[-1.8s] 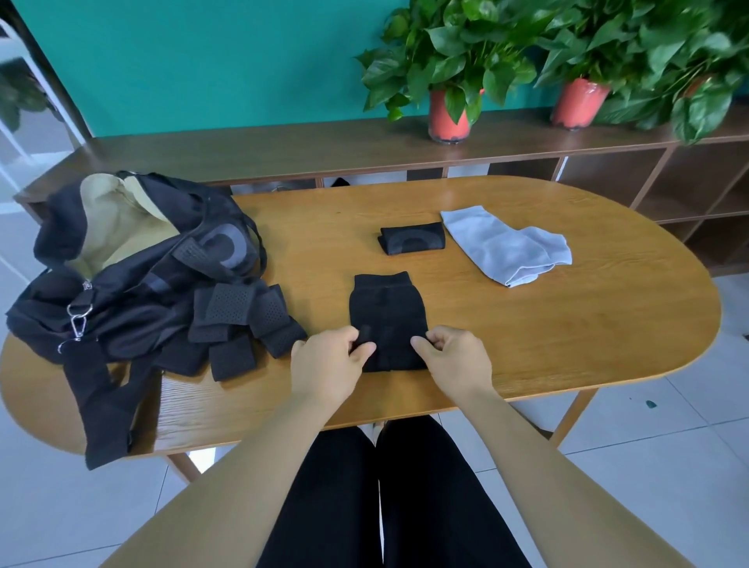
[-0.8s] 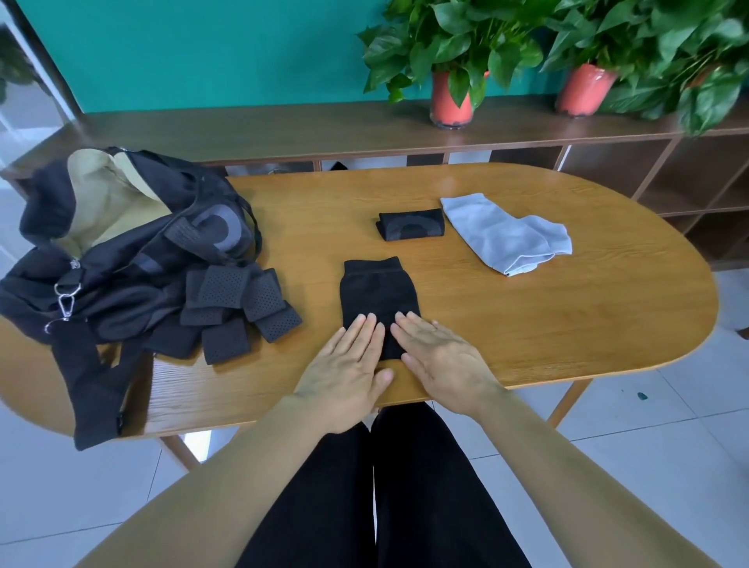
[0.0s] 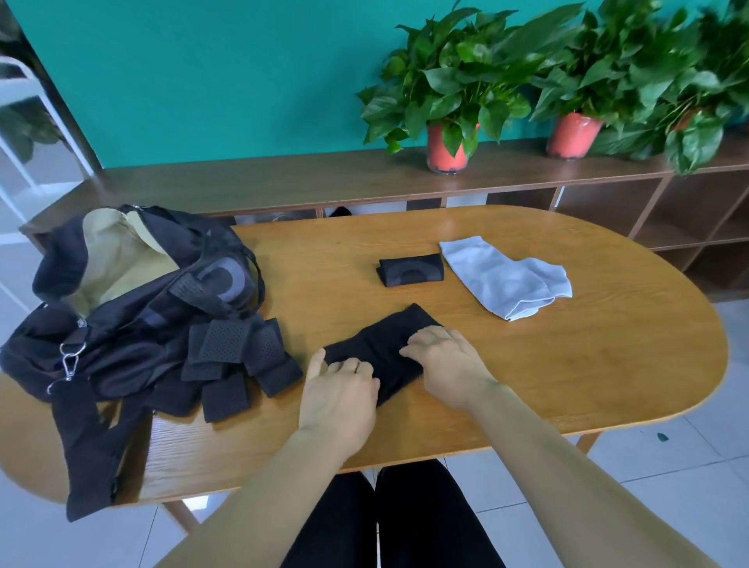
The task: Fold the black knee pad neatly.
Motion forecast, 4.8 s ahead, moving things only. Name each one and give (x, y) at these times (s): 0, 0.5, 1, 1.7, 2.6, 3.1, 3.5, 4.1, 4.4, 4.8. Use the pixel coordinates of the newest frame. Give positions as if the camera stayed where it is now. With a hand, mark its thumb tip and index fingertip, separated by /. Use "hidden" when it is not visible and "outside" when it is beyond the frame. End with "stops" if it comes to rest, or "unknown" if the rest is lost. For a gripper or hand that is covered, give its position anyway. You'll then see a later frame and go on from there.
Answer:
black knee pad: (382, 351) (397, 371) (405, 351) (395, 377) (391, 384) (391, 385) (388, 381) (388, 391) stops
left hand: (373, 370)/(368, 368) (357, 362)/(385, 329) (389, 360)/(391, 336) (406, 480)/(396, 396) (376, 389)/(360, 403) (376, 397)/(357, 379) (389, 428)/(394, 376) (373, 449)/(370, 394) (379, 456)/(369, 385) (402, 454)/(382, 374)
right hand: (427, 358)/(396, 340) (437, 380)/(404, 387) (449, 382)/(417, 378) (454, 421)/(419, 393) (422, 389)/(425, 400) (424, 395)/(429, 394) (415, 420)/(405, 388) (420, 438)/(417, 399) (413, 439)/(412, 387) (400, 419)/(404, 367)

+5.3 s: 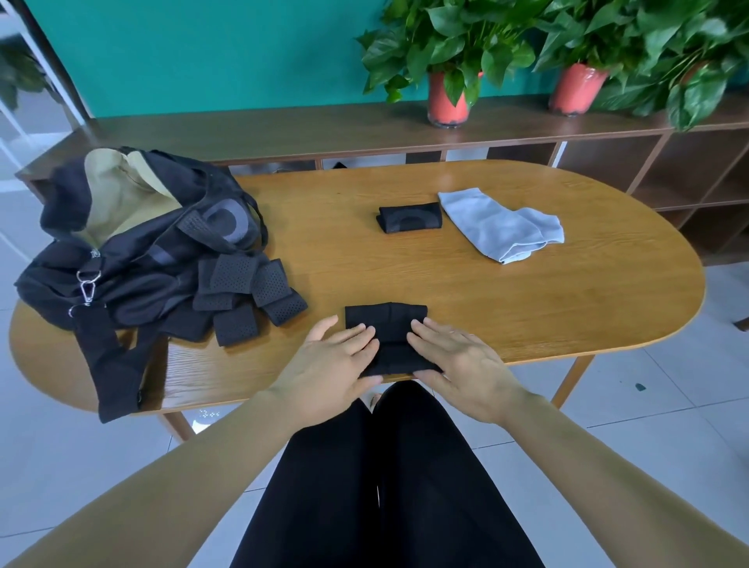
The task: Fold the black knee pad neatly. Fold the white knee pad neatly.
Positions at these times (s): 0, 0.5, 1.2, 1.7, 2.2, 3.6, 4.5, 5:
black knee pad: (391, 337) (387, 321) (394, 322) (388, 324) (404, 301) (424, 225) (416, 230) (416, 230)
white knee pad: (483, 225) (483, 225) (483, 225) (483, 225) (483, 225) (484, 201) (484, 250) (474, 261)
white knee pad: (538, 227) (538, 227) (538, 227) (538, 227) (538, 227) (538, 227) (538, 227) (556, 268)
left hand: (382, 376)/(371, 347) (365, 302)/(335, 323) (370, 309)/(381, 293) (388, 335)/(381, 294) (385, 306)/(395, 273) (412, 238)/(412, 207) (457, 318)/(460, 257) (456, 326)/(444, 306)
right hand: (415, 369)/(407, 332) (413, 302)/(431, 328) (420, 296)/(431, 291) (389, 333)/(396, 297) (427, 323)/(422, 297) (492, 235)/(503, 220) (482, 281)/(478, 294) (522, 283)/(526, 270)

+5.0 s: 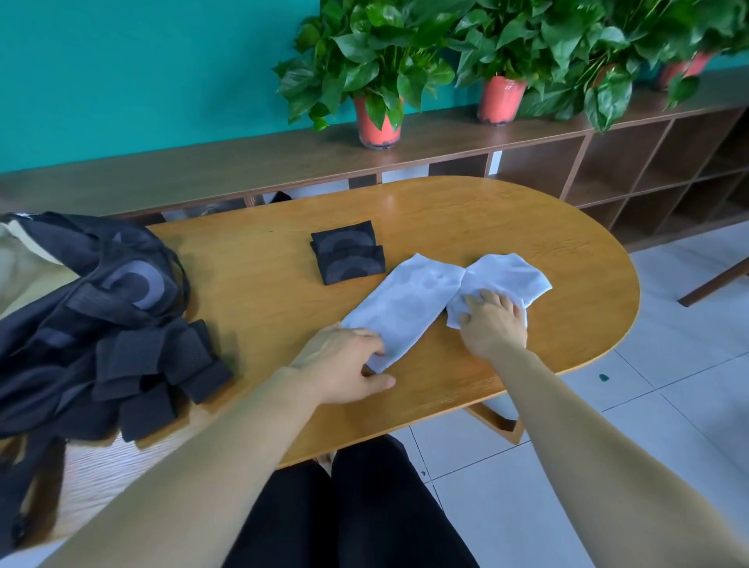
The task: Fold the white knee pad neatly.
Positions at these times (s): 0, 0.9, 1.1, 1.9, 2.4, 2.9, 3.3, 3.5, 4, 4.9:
white knee pad: (400, 309) (311, 373) (311, 371) (309, 363) (301, 379) (299, 391) (305, 392) (300, 379) (307, 359) (303, 359)
left hand: (397, 375)/(385, 351) (322, 382)/(315, 347) (325, 348)/(292, 296) (307, 352)/(285, 309) (309, 408)/(291, 356) (335, 458)/(323, 380) (316, 447)/(307, 434) (297, 390)/(268, 424) (296, 365)/(280, 392) (320, 411)/(320, 359)
right hand: (465, 310)/(468, 295) (342, 342)/(312, 319) (319, 324)/(317, 290) (328, 337)/(340, 298) (336, 392)/(347, 341) (360, 437)/(350, 379) (370, 427)/(362, 412) (357, 378)/(381, 396) (354, 355)/(372, 367) (345, 402)/(341, 366)

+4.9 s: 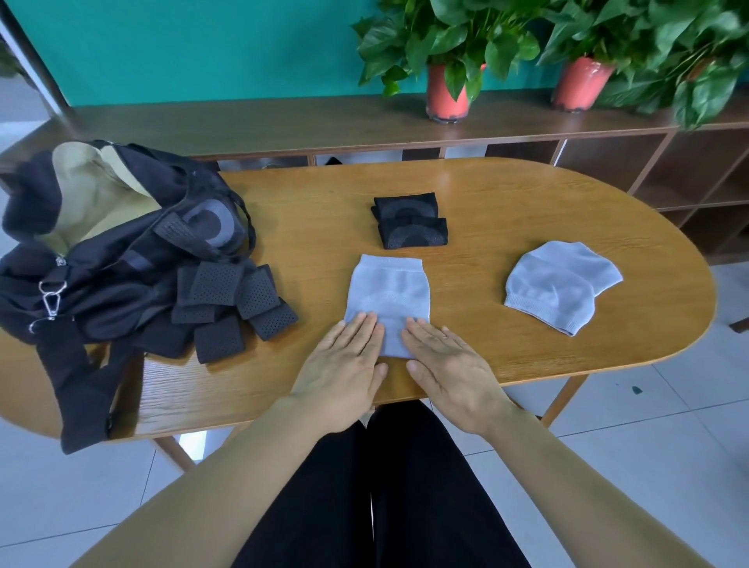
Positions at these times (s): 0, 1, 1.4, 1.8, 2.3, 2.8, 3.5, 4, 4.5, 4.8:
white knee pad: (390, 305) (399, 318) (394, 317) (402, 287) (390, 325) (390, 344) (386, 327) (387, 315) (388, 328) (386, 353)
left hand: (386, 361)/(382, 316) (344, 309)/(363, 301) (357, 299)/(381, 276) (396, 356)/(392, 325) (361, 355)/(359, 345) (381, 405)/(370, 381) (366, 330)/(341, 346) (401, 369)/(399, 330) (396, 397)/(372, 330) (356, 422)/(366, 360)
right hand: (411, 357)/(401, 325) (449, 334)/(428, 336) (422, 340)/(397, 343) (457, 340)/(423, 321) (430, 356)/(400, 334) (426, 389)/(421, 374) (422, 328)/(432, 338) (397, 344)/(406, 308) (410, 378)/(414, 324) (435, 403)/(418, 359)

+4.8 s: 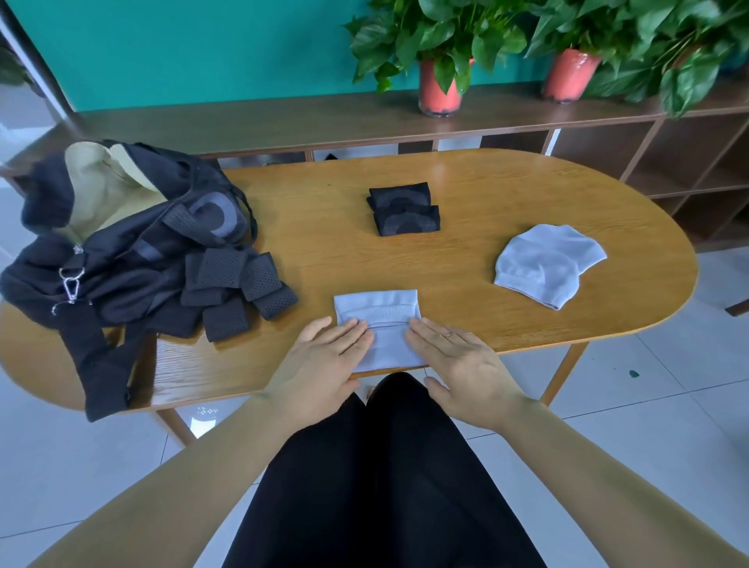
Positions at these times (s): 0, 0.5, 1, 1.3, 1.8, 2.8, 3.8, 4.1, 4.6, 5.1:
white knee pad: (382, 329) (380, 321) (379, 315) (379, 317) (383, 306) (380, 318) (403, 209) (407, 205) (405, 200) (405, 199)
left hand: (355, 394)/(363, 337) (352, 329)/(343, 348) (345, 289)/(331, 309) (350, 288)/(329, 293) (374, 325)/(373, 283) (352, 311)/(344, 305) (380, 198)/(369, 179) (388, 192)/(375, 174) (379, 193)/(367, 171) (427, 254)/(433, 244)
right hand: (428, 373)/(412, 334) (428, 329)/(424, 339) (407, 292)/(418, 310) (408, 293)/(420, 300) (374, 305)/(384, 281) (400, 307)/(409, 289) (432, 210)/(436, 198) (441, 207)/(439, 194) (451, 208)/(446, 199) (542, 282)/(537, 273)

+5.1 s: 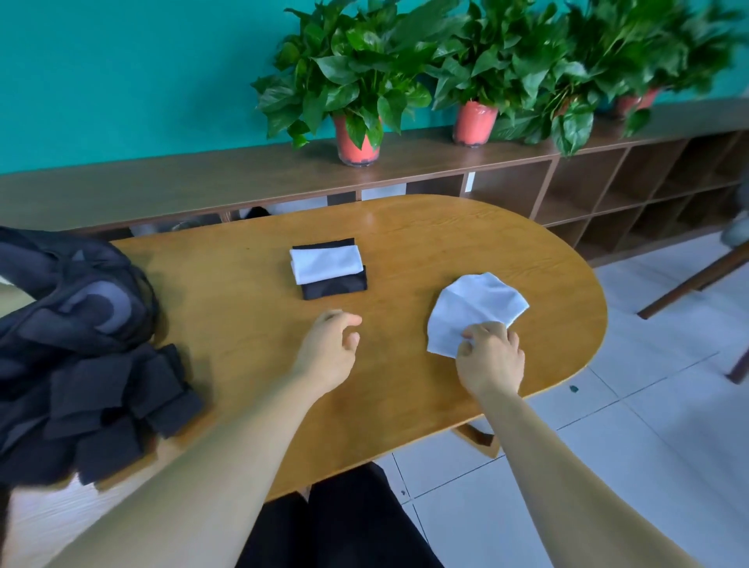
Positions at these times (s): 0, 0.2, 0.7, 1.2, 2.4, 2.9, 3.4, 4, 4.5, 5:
white knee pad: (472, 313) (426, 332) (346, 385) (342, 371) (327, 396) (310, 390) (307, 392) (316, 399) (318, 375) (319, 373)
left hand: (351, 328)/(357, 314) (342, 347)/(349, 331) (306, 384)/(319, 357) (344, 408)/(354, 366) (318, 366)/(295, 320) (311, 384)/(288, 338) (317, 435)/(290, 371) (305, 486)/(303, 447) (291, 389)/(257, 419) (293, 385)/(264, 399)
right hand: (472, 341)/(467, 329) (421, 365)/(410, 353) (382, 365)/(367, 351) (391, 320)/(378, 315) (319, 350)/(332, 311) (312, 376)/(321, 331) (333, 422)/(343, 365) (369, 461)/(340, 425) (348, 375)/(370, 400) (354, 381)/(368, 388)

